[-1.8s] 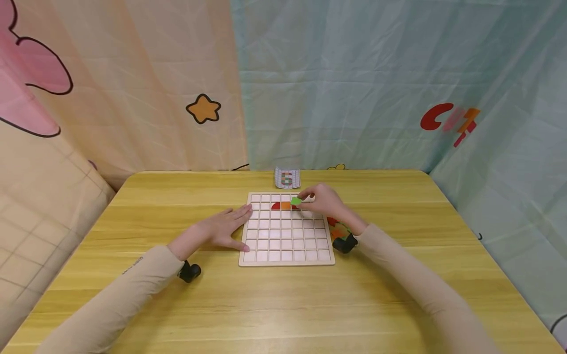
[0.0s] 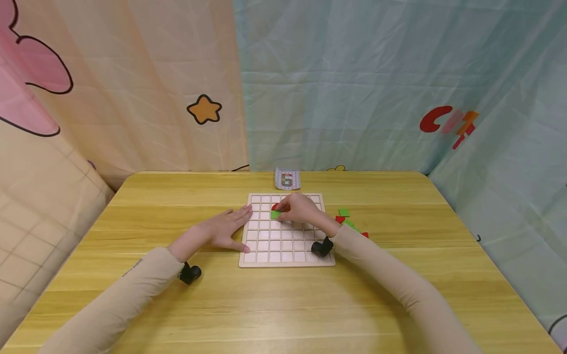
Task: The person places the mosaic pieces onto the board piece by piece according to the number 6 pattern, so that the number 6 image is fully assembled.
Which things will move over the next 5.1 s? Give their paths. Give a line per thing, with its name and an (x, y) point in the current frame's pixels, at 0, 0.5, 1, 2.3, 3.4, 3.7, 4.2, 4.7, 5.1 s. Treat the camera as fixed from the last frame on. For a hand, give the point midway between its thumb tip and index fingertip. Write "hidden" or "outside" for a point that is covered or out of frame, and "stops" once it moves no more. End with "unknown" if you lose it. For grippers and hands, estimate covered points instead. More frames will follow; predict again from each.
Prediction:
right hand: (274, 217) (274, 218) (280, 213) (326, 222) (331, 235) stops

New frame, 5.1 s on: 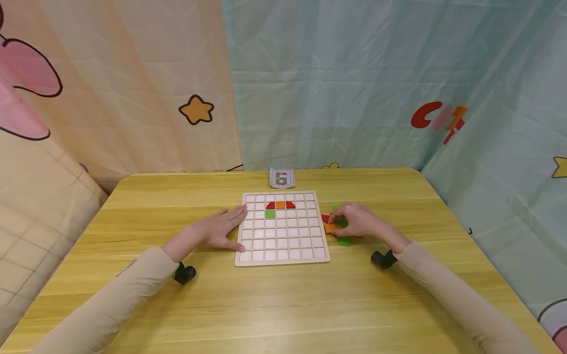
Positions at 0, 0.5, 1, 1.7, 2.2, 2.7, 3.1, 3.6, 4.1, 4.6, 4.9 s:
orange square mosaic tile: (329, 228) (320, 225) (301, 214) (281, 216) (274, 216) (271, 221) stops
right hand: (329, 231) (318, 229) (300, 218) (281, 218) (272, 220) (270, 223) (269, 225) (269, 225) (273, 222) (291, 214) (306, 211)

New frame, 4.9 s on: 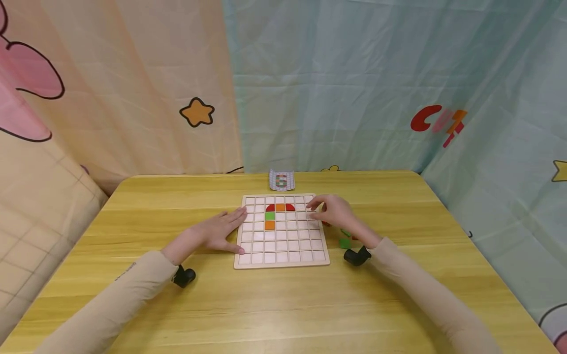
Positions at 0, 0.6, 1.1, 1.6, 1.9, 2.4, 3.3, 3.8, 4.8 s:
green square mosaic tile: (338, 212) (338, 212) (337, 212) (337, 211) (337, 211) (338, 210) (330, 204) (314, 208) (285, 218)
right hand: (306, 213) (334, 208) (338, 212) (339, 213) (339, 213) (339, 212) (330, 206) (313, 210) (284, 220)

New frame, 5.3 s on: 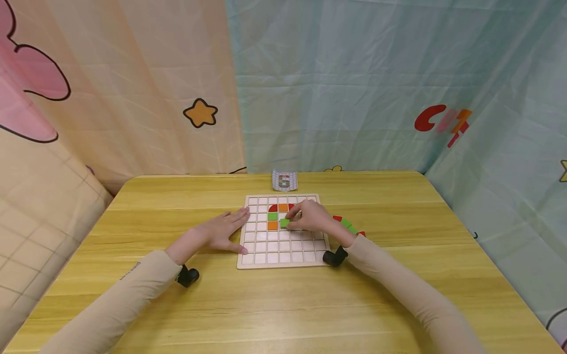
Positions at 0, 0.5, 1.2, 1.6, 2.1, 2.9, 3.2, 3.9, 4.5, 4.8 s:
right hand: (284, 225) (283, 227) (284, 227) (294, 222) (314, 220) (334, 222) (333, 222) (334, 214) stops

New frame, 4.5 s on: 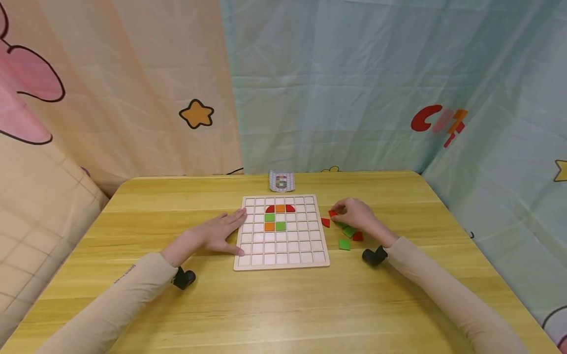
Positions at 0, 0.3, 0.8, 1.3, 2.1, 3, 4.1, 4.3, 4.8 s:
red quarter-circle mosaic tile: (332, 213) (332, 212) (330, 211) (317, 212) (299, 219) (291, 225) stops
right hand: (330, 216) (330, 215) (326, 214) (313, 216) (294, 223) (287, 228) (292, 225) (298, 221) (318, 215)

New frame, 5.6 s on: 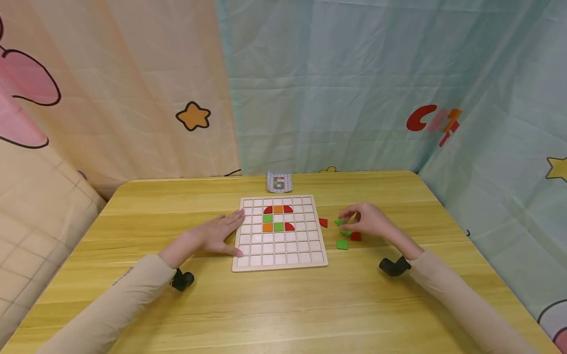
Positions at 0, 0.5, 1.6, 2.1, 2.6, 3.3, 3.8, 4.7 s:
green square mosaic tile: (343, 244) (342, 244) (338, 238) (324, 232) (311, 231) (295, 232) (291, 235) (290, 236)
right hand: (339, 226) (341, 242) (337, 243) (323, 236) (309, 235) (292, 235) (290, 240) (289, 239)

